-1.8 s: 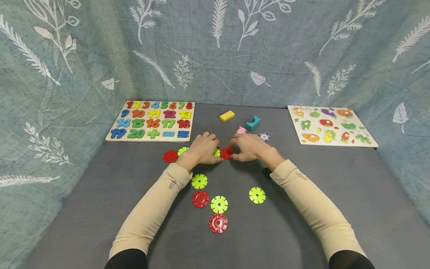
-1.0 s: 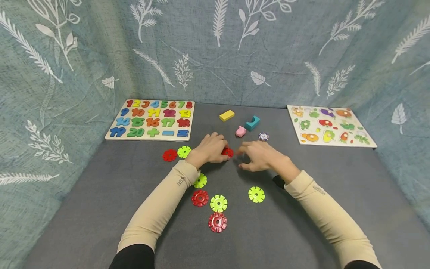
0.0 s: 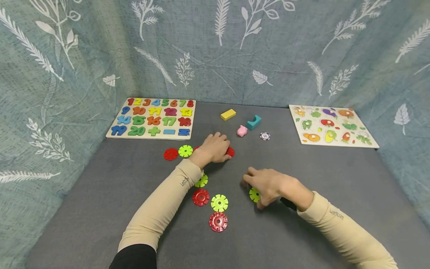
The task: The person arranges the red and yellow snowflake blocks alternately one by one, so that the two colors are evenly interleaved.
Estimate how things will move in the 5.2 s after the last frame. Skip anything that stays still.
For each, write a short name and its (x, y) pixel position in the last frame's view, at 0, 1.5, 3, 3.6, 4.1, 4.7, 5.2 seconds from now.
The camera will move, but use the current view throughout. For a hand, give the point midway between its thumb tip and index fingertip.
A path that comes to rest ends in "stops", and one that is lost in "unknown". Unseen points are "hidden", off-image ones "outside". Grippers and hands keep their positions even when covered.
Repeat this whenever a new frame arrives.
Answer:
yellow snowflake block: (256, 195) (254, 196) (247, 164) (242, 154) stops
right hand: (242, 194) (242, 197) (236, 167) (231, 155) (229, 152) stops

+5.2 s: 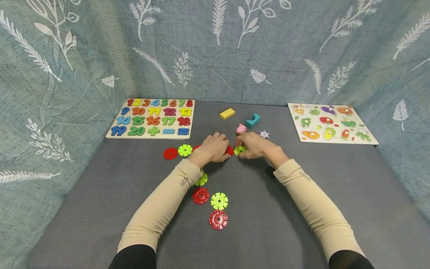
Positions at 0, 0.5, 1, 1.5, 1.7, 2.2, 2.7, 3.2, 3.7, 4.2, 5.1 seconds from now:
red snowflake block: (218, 220) (218, 220) (218, 220) (218, 220) (218, 220) (218, 220) (218, 220) (218, 224) (218, 225) (217, 227) (231, 217)
left hand: (220, 150) (220, 150) (221, 150) (220, 150) (220, 150) (221, 150) (221, 150) (221, 151) (231, 149) (234, 151) (234, 152)
right hand: (229, 151) (228, 152) (229, 152) (227, 164) (223, 173) (214, 204) (212, 219) (210, 222) (213, 223) (213, 223) (225, 214)

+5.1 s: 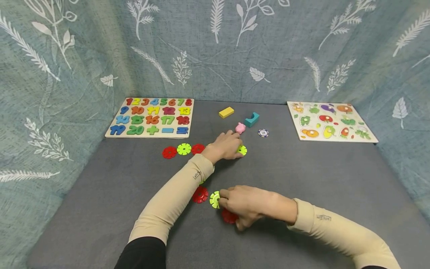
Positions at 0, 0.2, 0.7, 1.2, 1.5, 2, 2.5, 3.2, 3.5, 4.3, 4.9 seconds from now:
red snowflake block: (230, 216) (237, 204) (251, 176) (253, 160) (253, 154) stops
right hand: (224, 213) (230, 203) (240, 177) (243, 161) (243, 155) (243, 149) (242, 149) (238, 153) (234, 164) (214, 196) (209, 204)

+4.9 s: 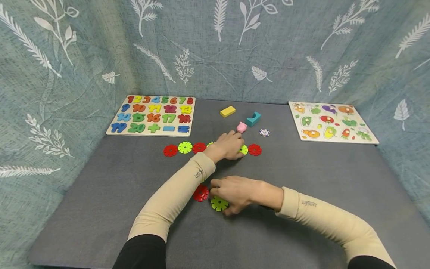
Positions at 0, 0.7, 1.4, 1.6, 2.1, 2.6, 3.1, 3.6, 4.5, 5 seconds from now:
yellow snowflake block: (220, 203) (218, 206) (219, 208) (221, 211) (222, 214) (231, 214) (254, 191) (268, 176) (271, 158) (268, 153)
left hand: (234, 150) (233, 150) (244, 149) stops
right hand: (210, 203) (211, 205) (210, 206) (211, 209) (213, 213) (221, 213) (243, 192) (255, 177) (259, 159) (256, 153)

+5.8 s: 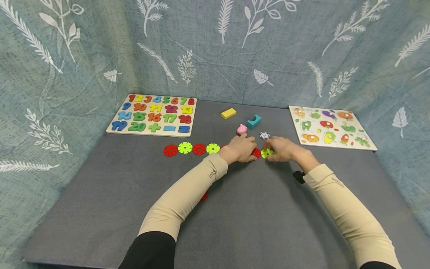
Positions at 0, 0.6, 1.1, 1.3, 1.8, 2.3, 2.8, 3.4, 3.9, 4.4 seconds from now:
red snowflake block: (204, 197) (204, 197) (204, 197) (204, 197) (204, 197) (204, 197) (200, 196) (210, 207) (218, 206) (224, 208)
left hand: (246, 153) (246, 152) (246, 152) (246, 152) (246, 151) (245, 152) (245, 153) (246, 152) (246, 153) (256, 153)
right hand: (256, 154) (255, 154) (255, 154) (256, 155) (243, 178) (215, 191) (195, 205) (201, 205) (206, 205) (213, 208)

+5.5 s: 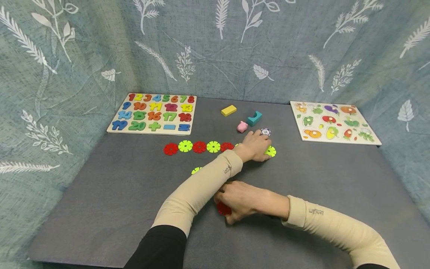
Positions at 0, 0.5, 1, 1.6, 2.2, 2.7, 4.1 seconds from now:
red snowflake block: (224, 208) (224, 208) (230, 209) (249, 202) (274, 179) (286, 167) (284, 154)
right hand: (216, 207) (217, 208) (220, 207) (238, 201) (262, 180) (273, 168) (272, 155)

